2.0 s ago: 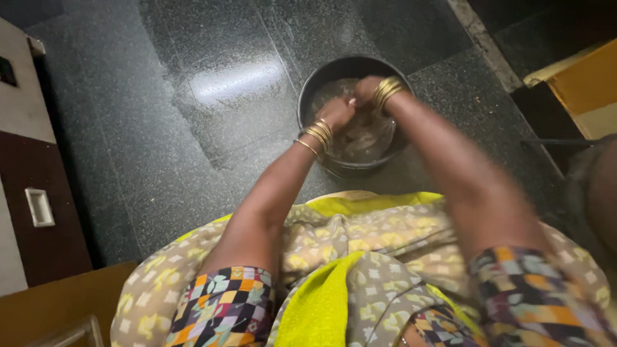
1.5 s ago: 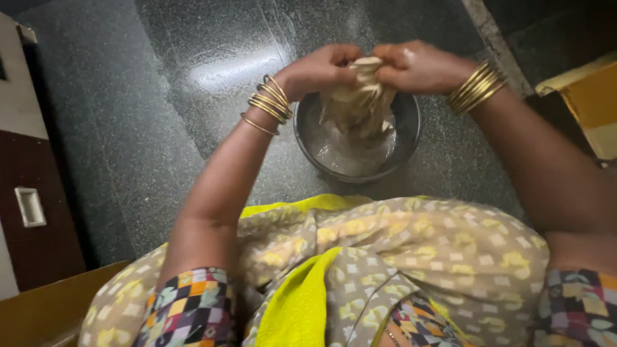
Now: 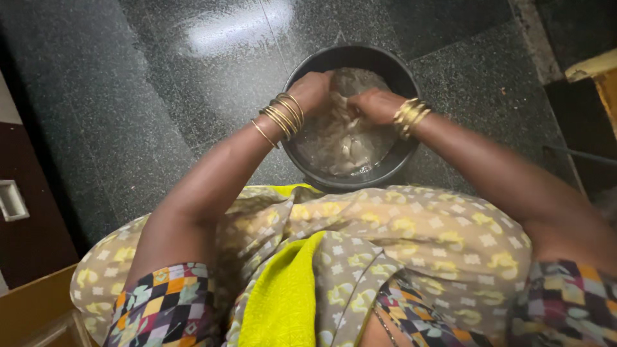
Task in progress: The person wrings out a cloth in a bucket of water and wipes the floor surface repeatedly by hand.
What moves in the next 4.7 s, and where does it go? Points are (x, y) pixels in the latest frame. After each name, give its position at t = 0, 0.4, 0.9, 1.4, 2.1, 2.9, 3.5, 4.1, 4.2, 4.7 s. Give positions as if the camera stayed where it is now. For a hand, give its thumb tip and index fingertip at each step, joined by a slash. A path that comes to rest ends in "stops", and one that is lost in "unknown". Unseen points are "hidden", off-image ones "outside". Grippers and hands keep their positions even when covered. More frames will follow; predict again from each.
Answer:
beige cloth: (342, 120) (354, 135) (405, 61) (352, 114) (379, 106) (372, 108) (354, 101) (353, 128) (354, 127) (378, 95)
left hand: (332, 110)/(328, 86) (347, 138)/(363, 105) (349, 128)/(353, 110) (334, 113)/(329, 106) (349, 150)/(370, 100) (370, 111)/(362, 103) (353, 131)/(351, 127) (360, 142)/(349, 111) (357, 136)/(354, 120) (371, 103)/(374, 77)
right hand: (358, 120)/(354, 111) (358, 114)/(350, 114) (479, 49)/(467, 13) (375, 121)/(368, 105) (406, 93)/(386, 76) (401, 98)/(393, 87) (406, 102)/(398, 92) (407, 96)/(399, 85) (403, 103)/(395, 91) (397, 140)/(383, 96)

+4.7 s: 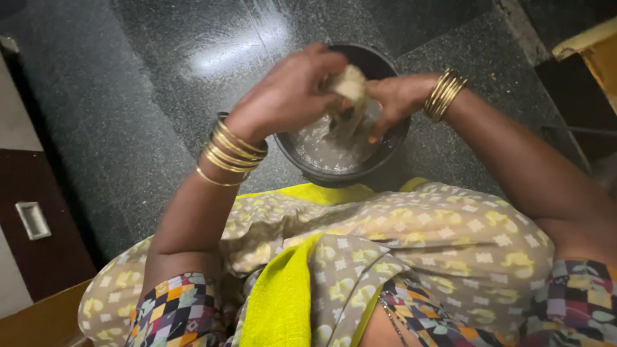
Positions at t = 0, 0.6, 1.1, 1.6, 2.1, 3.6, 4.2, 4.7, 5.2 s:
beige cloth: (349, 101) (324, 80) (338, 99) (338, 105) (339, 112) (325, 98) (332, 98) (336, 99) (326, 81)
left hand: (337, 111)/(337, 86) (293, 81)/(296, 64) (339, 139)/(351, 92) (357, 109)/(364, 116) (347, 124)/(362, 123) (325, 83)/(336, 82) (350, 116)/(348, 106) (351, 117)/(343, 111) (337, 74)/(343, 76)
right hand: (377, 142)/(358, 100) (358, 97)/(358, 81) (342, 111)/(326, 79) (337, 74)/(332, 69) (332, 61)/(313, 56) (321, 71)/(315, 60) (314, 73)/(324, 86) (319, 76)/(325, 85) (357, 52)/(329, 81)

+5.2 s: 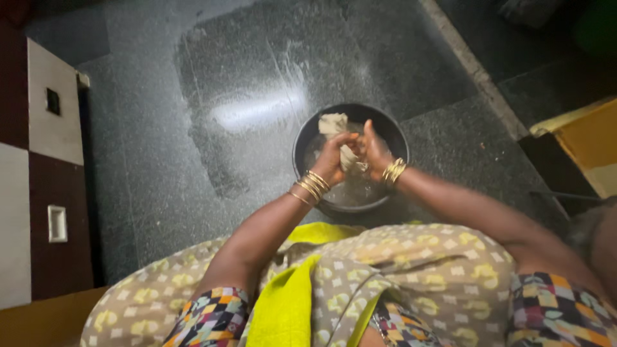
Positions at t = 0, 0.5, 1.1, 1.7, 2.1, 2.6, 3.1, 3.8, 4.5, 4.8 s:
beige cloth: (342, 143) (328, 127) (350, 146) (351, 149) (335, 132) (353, 137) (349, 161) (360, 172) (353, 172) (351, 171)
left hand: (352, 138)/(357, 140) (352, 127)/(347, 125) (367, 151)/(349, 128) (343, 147)/(364, 167) (333, 122)/(339, 117) (344, 133)/(339, 130) (373, 184)/(370, 185) (377, 195)/(379, 196) (331, 154)/(340, 156) (374, 174)/(375, 177)
right hand: (370, 122)/(344, 143) (358, 130)/(340, 132) (353, 141)/(335, 144) (336, 134)/(344, 130) (336, 141)/(341, 138) (365, 109)/(356, 105) (331, 145)/(325, 148) (325, 165)/(330, 171) (329, 163)/(328, 163) (331, 158)/(332, 163)

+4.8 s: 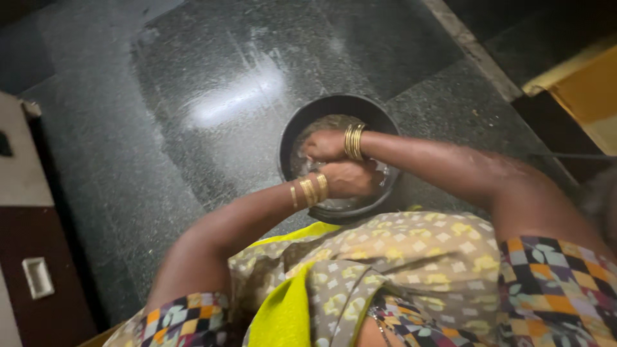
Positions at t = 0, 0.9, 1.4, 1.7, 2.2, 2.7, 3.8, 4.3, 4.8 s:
beige cloth: (333, 164) (323, 110) (335, 98) (348, 89) (365, 54) (365, 48) (398, 71) (435, 96) (463, 115)
left hand: (356, 163)/(358, 166) (311, 115)/(306, 106) (316, 79)/(326, 77) (329, 95)/(345, 74) (337, 66)/(338, 50) (338, 48)/(338, 21) (345, 12)/(349, 18) unknown
right hand: (310, 154)/(312, 159) (342, 111)/(345, 106) (349, 118)/(342, 85) (346, 104)/(356, 74) (388, 41)/(395, 29) (402, 23)/(414, 17) unknown

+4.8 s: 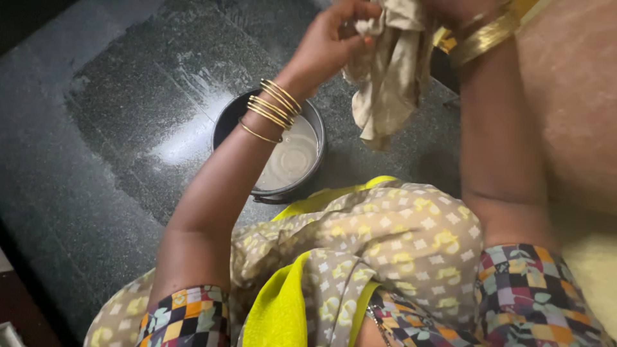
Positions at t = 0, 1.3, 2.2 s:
beige cloth: (390, 67) (371, 110) (374, 119)
black plastic bucket: (269, 144) (254, 129) (249, 126)
left hand: (369, 35)/(371, 20) (251, 73)/(242, 76) (376, 121)/(368, 86)

